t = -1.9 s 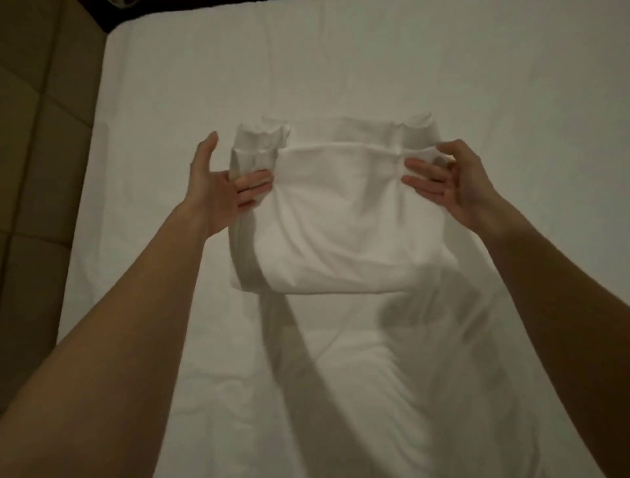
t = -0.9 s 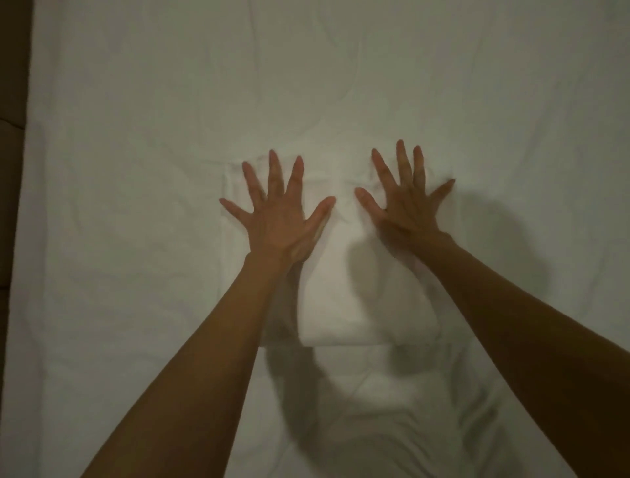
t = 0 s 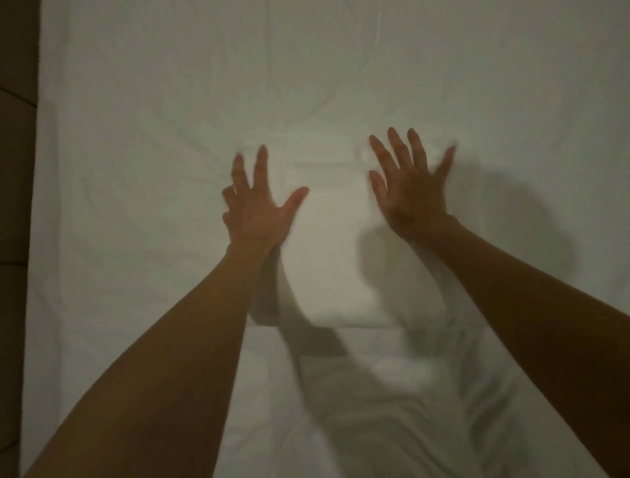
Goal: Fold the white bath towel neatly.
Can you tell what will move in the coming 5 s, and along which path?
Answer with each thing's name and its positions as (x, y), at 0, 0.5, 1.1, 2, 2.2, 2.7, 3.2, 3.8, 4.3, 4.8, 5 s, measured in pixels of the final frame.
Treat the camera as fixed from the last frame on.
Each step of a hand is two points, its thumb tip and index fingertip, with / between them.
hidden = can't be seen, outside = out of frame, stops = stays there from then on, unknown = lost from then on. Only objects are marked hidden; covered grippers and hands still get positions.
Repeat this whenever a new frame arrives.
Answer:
white folded bath towel: (349, 232) (353, 238) (383, 364) hidden hidden hidden hidden hidden hidden hidden hidden
left hand: (305, 188)/(260, 150) (277, 238)/(258, 242) (111, 425)/(112, 377) unknown
right hand: (373, 173)/(376, 143) (436, 235)/(433, 244) outside/(587, 307) unknown

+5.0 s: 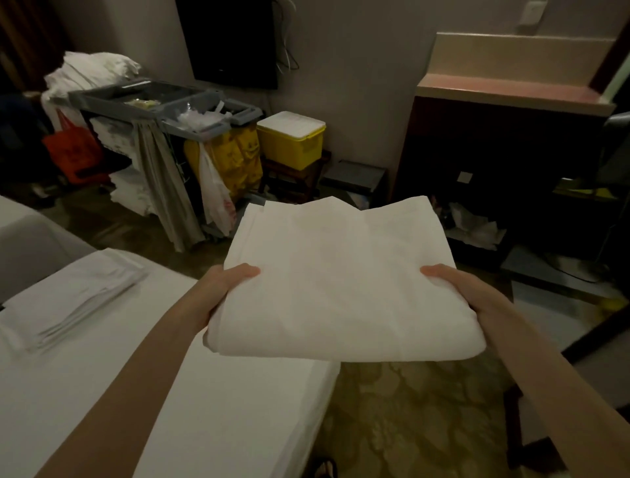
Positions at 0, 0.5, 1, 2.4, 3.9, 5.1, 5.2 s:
white folded bath towel: (343, 283) (320, 222) (262, 263) (273, 370) stops
bundle of white linens: (71, 297) (71, 297) (71, 297) (71, 297) (71, 297) (82, 286) (80, 288)
flat white folded pillowcase: hidden hidden hidden (148, 217) hidden (85, 279) (84, 281)
left hand: (259, 266)/(256, 268) (275, 216)/(265, 221) (231, 278)/(220, 287) (217, 309)/(201, 322) (48, 239)/(44, 253) (79, 294)/(97, 311) (76, 290)/(95, 306)
right hand: (419, 271)/(417, 280) (363, 187)/(364, 201) (283, 221)/(285, 226) (228, 278)/(211, 275) (113, 231)/(108, 239) (62, 282)/(59, 282) (63, 283)/(63, 286)

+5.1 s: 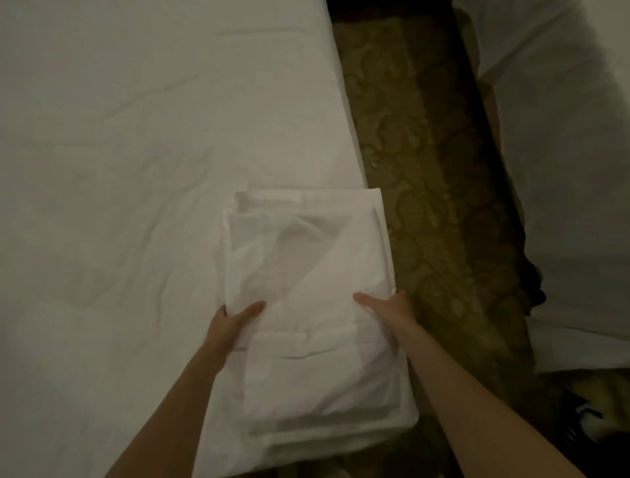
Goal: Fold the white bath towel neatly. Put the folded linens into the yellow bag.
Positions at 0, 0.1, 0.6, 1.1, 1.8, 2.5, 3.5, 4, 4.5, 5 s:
bundle of white linens: (313, 315) (312, 312) (319, 311) (88, 367) outside (21, 396) outside outside outside outside
flat white folded pillowcase: (320, 330) (320, 322) (302, 318) outside outside outside hidden hidden hidden hidden
left hand: (266, 303)/(247, 304) (269, 305)/(260, 307) (275, 309)/(263, 301) (11, 365)/(0, 345) outside outside outside outside outside unknown
right hand: (354, 294)/(391, 291) (351, 295)/(381, 292) (354, 304)/(370, 291) (124, 353)/(157, 331) (30, 395)/(57, 384) (67, 384)/(86, 327) outside/(18, 392) outside unknown

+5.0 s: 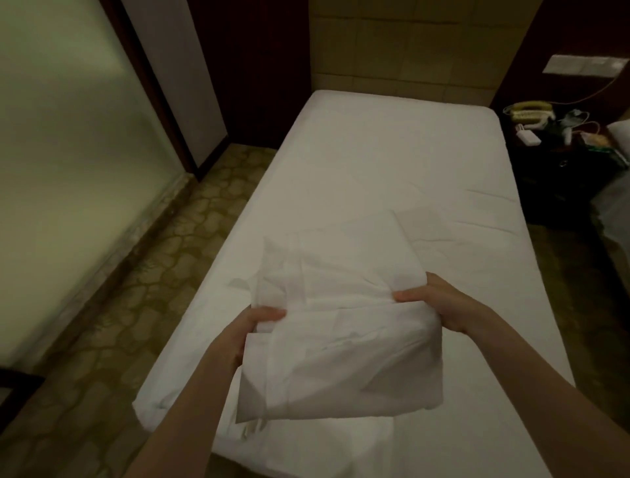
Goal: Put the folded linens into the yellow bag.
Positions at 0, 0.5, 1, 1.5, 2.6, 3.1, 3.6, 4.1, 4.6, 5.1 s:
bundle of white linens: (343, 320) (251, 339) outside outside hidden hidden outside outside outside outside
left hand: (289, 321)/(291, 312) (159, 322)/(168, 324) outside outside unknown
right hand: (389, 302)/(389, 283) (289, 298)/(285, 257) outside/(1, 308) outside outside outside outside outside outside outside

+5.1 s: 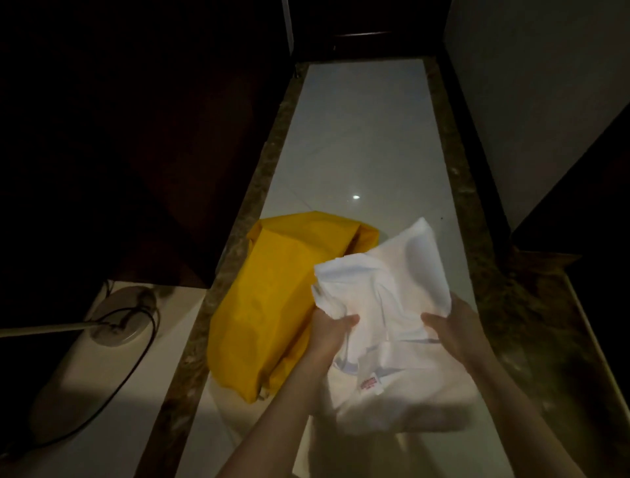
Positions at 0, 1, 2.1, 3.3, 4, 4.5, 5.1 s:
bundle of white linens: (389, 335) (382, 351) (346, 348) (378, 370) (379, 367) (356, 331) (371, 400)
yellow laundry bag: (276, 296) (276, 296) (276, 287) (286, 321) (288, 304) (284, 316) (260, 352)
left hand: (359, 319)/(340, 301) (385, 303)/(394, 322) (236, 328)/(224, 312) (178, 371)/(177, 348) (230, 338)/(245, 315) (204, 247)/(216, 263) (142, 399)/(140, 359)
right hand: (420, 314)/(432, 299) (377, 323)/(405, 308) (332, 322)/(345, 288) (366, 338)/(365, 310) (368, 338)/(365, 306) (355, 304)/(351, 271) (354, 371)/(338, 344)

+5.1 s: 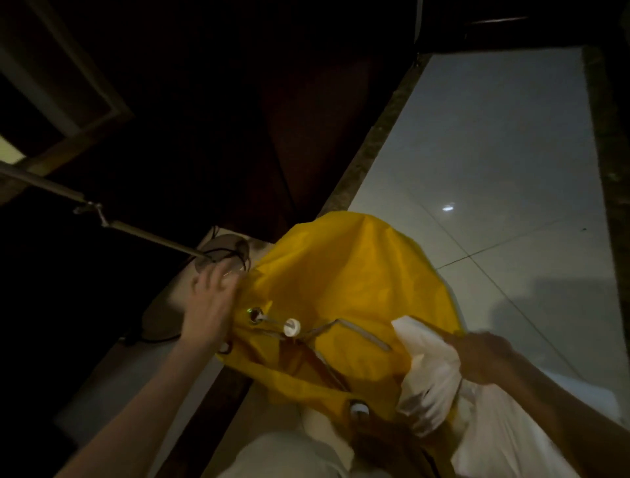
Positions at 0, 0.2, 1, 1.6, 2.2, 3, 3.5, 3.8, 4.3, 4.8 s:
bundle of white linens: (468, 399) (458, 390) (440, 325) (436, 345) (458, 322) (489, 334) (509, 318) (447, 331) (380, 355) (369, 348)
yellow laundry bag: (340, 315) (345, 321) (327, 332) (333, 308) (342, 303) (371, 306) (374, 291) (350, 305) (350, 301) (352, 298)
left hand: (235, 314)/(241, 277) (245, 341)/(285, 309) (306, 203)/(309, 201) (322, 197)/(325, 198) (280, 266)/(275, 259) (364, 199)/(366, 209) (310, 232)/(312, 223) (304, 240)/(307, 214) (328, 278)/(318, 238) (338, 286)/(325, 240)
right hand: (451, 359)/(433, 327) (446, 350)/(434, 311) (450, 307)/(427, 268) (436, 318)/(411, 285) (462, 292)/(455, 262) (482, 289)/(476, 253) (513, 282)/(504, 244) (437, 286)/(428, 264) (367, 337)/(378, 305) (366, 294)/(362, 277)

